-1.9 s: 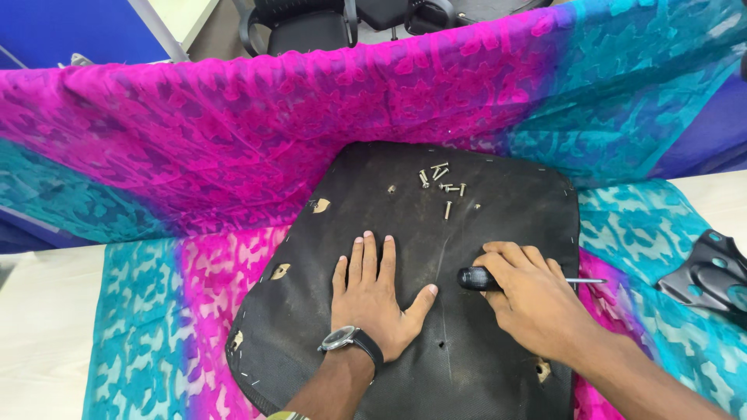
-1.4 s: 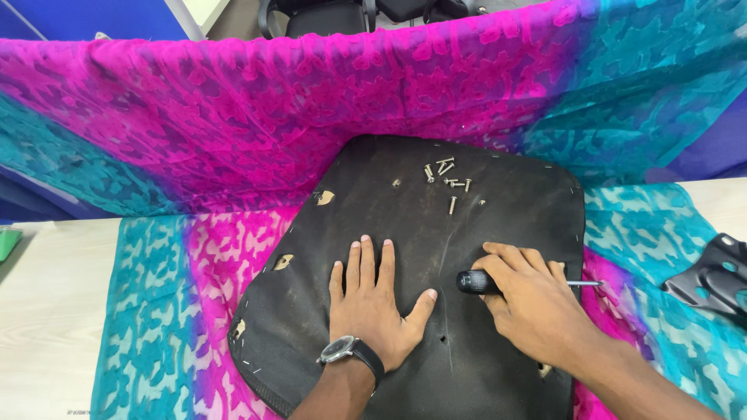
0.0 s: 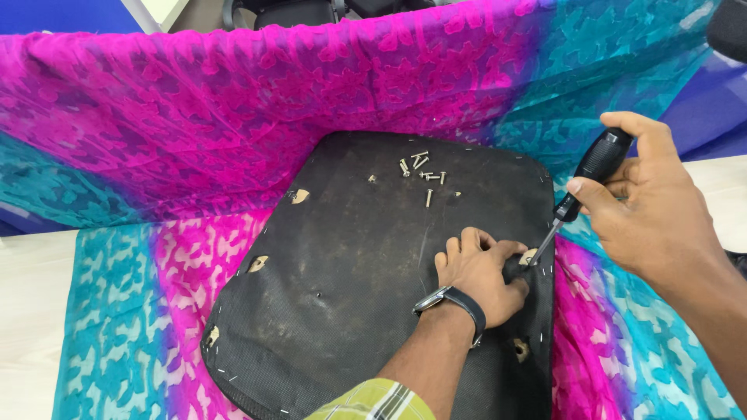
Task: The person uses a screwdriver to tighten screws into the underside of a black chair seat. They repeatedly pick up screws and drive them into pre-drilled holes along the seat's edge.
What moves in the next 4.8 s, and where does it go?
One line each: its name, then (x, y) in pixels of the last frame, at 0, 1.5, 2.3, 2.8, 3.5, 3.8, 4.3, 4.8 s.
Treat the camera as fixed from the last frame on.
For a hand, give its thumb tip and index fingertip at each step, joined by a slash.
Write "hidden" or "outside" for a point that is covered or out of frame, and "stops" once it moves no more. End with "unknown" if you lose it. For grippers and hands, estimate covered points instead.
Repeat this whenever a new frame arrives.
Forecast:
black-handled screwdriver: (584, 181) (598, 190) (591, 203) (600, 200) (596, 202) (583, 201) (587, 194) (600, 184)
left hand: (520, 292)/(522, 250) (528, 292)/(533, 260) (545, 258)/(549, 258) (557, 263)/(549, 231) (575, 246)/(566, 235) (570, 232)/(567, 208) (595, 228)/(571, 199) (629, 219)/(583, 198)
right hand: (575, 188)/(612, 121) (599, 164)/(630, 180) (585, 207)/(575, 182) (591, 165)/(645, 203) (609, 207)/(602, 184) (589, 175)/(632, 206) (584, 161)/(654, 209) (599, 165)/(635, 152)

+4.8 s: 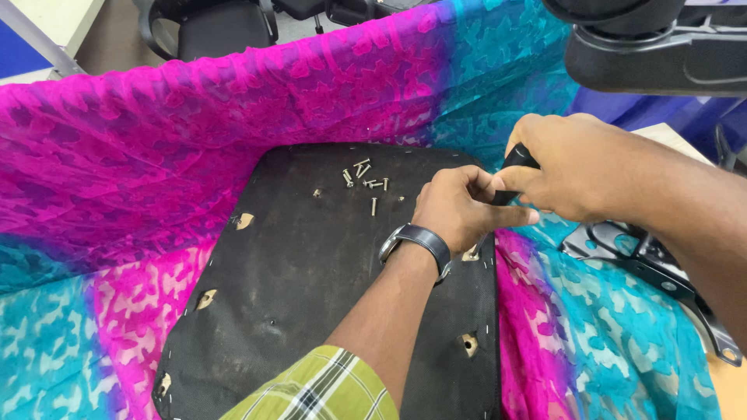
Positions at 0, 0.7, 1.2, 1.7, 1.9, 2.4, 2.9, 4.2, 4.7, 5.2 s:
black-handled screwdriver: (505, 194) (507, 195) (498, 199) (498, 199) (494, 199) (519, 199) (507, 206) (522, 212) (513, 219) (499, 210)
left hand: (533, 221)/(497, 206) (517, 225)/(515, 204) (516, 224)/(491, 207) (507, 233)/(499, 203) (520, 220)/(488, 215) (521, 233)/(515, 204) (530, 232)/(509, 213) (522, 240)/(518, 210) (538, 228)/(510, 220) (512, 234)/(515, 203)
right hand: (500, 180)/(526, 162) (524, 191)/(514, 167) (493, 173)/(542, 194) (495, 186)/(508, 169) (484, 176)/(538, 201) (543, 195)/(531, 170) (502, 167)/(552, 212) (552, 206)/(541, 182) (494, 182)/(549, 177) (521, 203)/(520, 173)

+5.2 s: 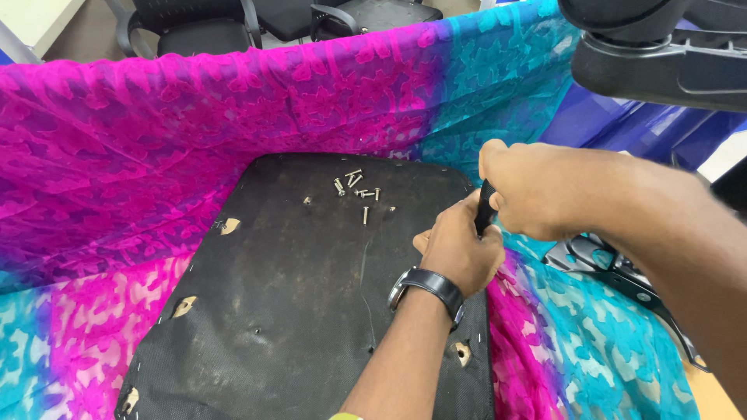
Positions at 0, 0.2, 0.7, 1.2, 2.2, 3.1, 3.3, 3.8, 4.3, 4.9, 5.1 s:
black-handled screwdriver: (484, 210) (489, 213) (506, 214) (500, 215) (492, 216) (490, 219) (486, 223) (499, 212) (482, 223) (486, 216) (479, 219)
left hand: (494, 233)/(499, 205) (509, 224)/(466, 201) (514, 237)/(498, 216) (520, 237)/(490, 205) (516, 243)/(486, 206) (493, 238)/(498, 213) (507, 243)/(482, 218) (500, 242)/(503, 233) (502, 239)/(479, 214) (491, 241)/(490, 220) (494, 235)/(474, 213)
right hand: (505, 203)/(506, 176) (488, 219)/(525, 178) (502, 188)/(529, 184) (500, 196)/(516, 190) (503, 213)/(515, 177) (506, 209)/(521, 200) (509, 214)/(515, 237) (496, 229)/(496, 192) (476, 197)/(518, 222) (497, 211)/(491, 179) (488, 196)/(523, 186)

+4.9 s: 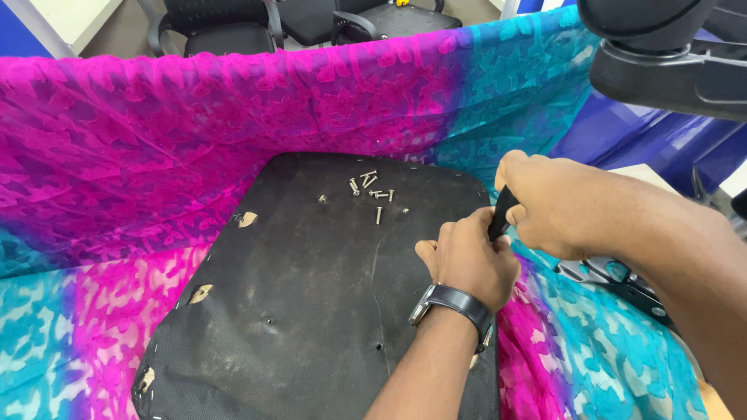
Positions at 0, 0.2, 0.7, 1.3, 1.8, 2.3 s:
black-handled screwdriver: (500, 218) (493, 221) (502, 215) (507, 214) (513, 207) (509, 209)
left hand: (504, 243)/(504, 223) (508, 237)/(488, 214) (512, 231)/(505, 208) (528, 239)/(501, 215) (517, 238)/(512, 216) (523, 237)/(499, 214)
right hand: (511, 213)/(506, 182) (502, 197)/(539, 189) (497, 188)/(536, 178) (511, 193)/(552, 216) (523, 212)/(511, 190) (496, 188)/(556, 229)

